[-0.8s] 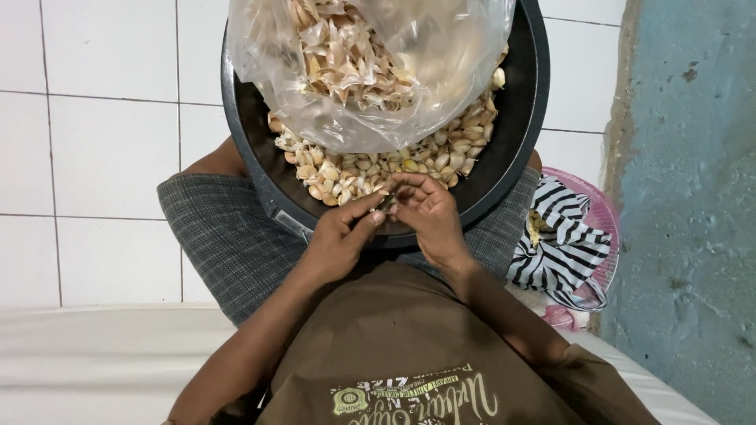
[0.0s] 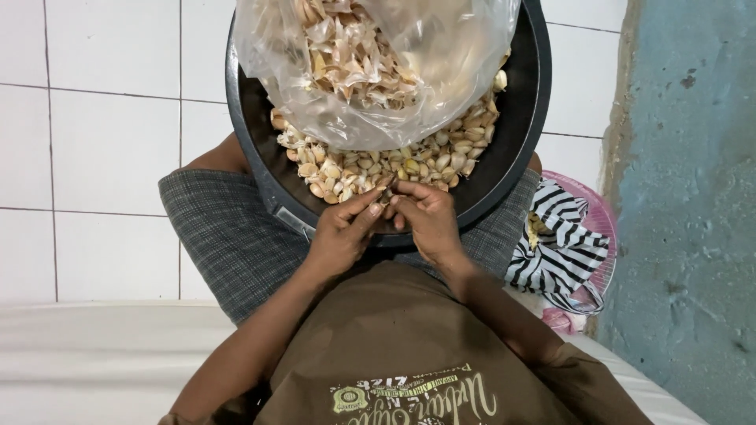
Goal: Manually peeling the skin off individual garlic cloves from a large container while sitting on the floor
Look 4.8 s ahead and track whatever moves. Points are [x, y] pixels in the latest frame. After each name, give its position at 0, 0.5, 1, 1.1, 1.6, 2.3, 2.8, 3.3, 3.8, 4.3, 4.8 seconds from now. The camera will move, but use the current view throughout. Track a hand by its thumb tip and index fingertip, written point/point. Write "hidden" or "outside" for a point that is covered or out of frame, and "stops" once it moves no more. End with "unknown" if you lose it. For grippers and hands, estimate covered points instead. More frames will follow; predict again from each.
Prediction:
small paring knife: [387, 192] [384, 195] [378, 191] [377, 192] [390, 206] [383, 194] [389, 204] [382, 197] [378, 193] [377, 194] [387, 150]
left hand: [380, 206]/[385, 182] [374, 205]/[381, 183] [363, 201]/[371, 180] [363, 200]/[370, 180] [384, 223]/[380, 175] [376, 209]/[380, 183] [384, 219]/[384, 179] [373, 212]/[378, 184] [370, 210]/[373, 182] [366, 210]/[374, 176] [378, 177]/[361, 112]
right hand: [392, 199]/[391, 182] [391, 199]/[389, 183] [395, 204]/[392, 184] [395, 201]/[390, 185] [410, 190]/[399, 184] [403, 197]/[396, 185] [408, 196]/[405, 185] [403, 197]/[397, 188] [411, 202]/[402, 175] [376, 199]/[375, 190] [420, 163]/[406, 160]

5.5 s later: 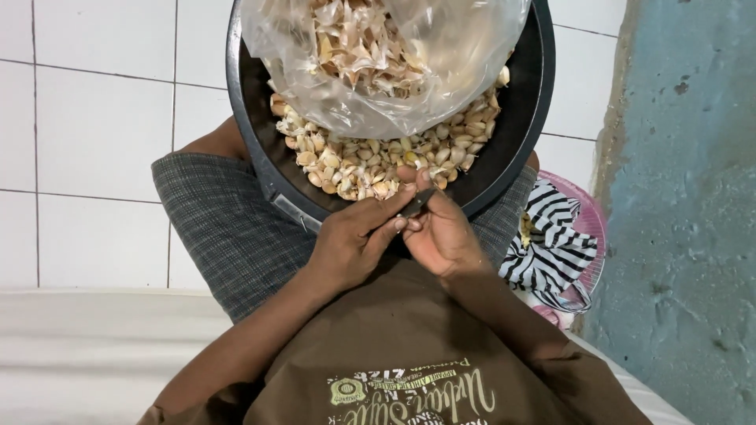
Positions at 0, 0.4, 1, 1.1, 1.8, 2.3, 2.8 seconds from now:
small paring knife: [415, 204] [397, 200] [396, 200] [394, 198] [390, 196] [386, 195] [379, 195]
garlic clove: [422, 185] [408, 195] [408, 199] [409, 200] [409, 204] [400, 197] [400, 191]
left hand: [401, 221]/[409, 188] [379, 217]/[390, 184] [383, 221]/[387, 183] [381, 219]/[388, 188] [378, 216]/[383, 188] [374, 210]/[383, 187] [369, 212]/[375, 184]
right hand: [426, 174]/[398, 169] [406, 197]/[395, 174] [404, 201]/[410, 191] [400, 202]/[409, 189] [391, 205]/[401, 187] [400, 201]/[404, 184] [401, 190]/[395, 175]

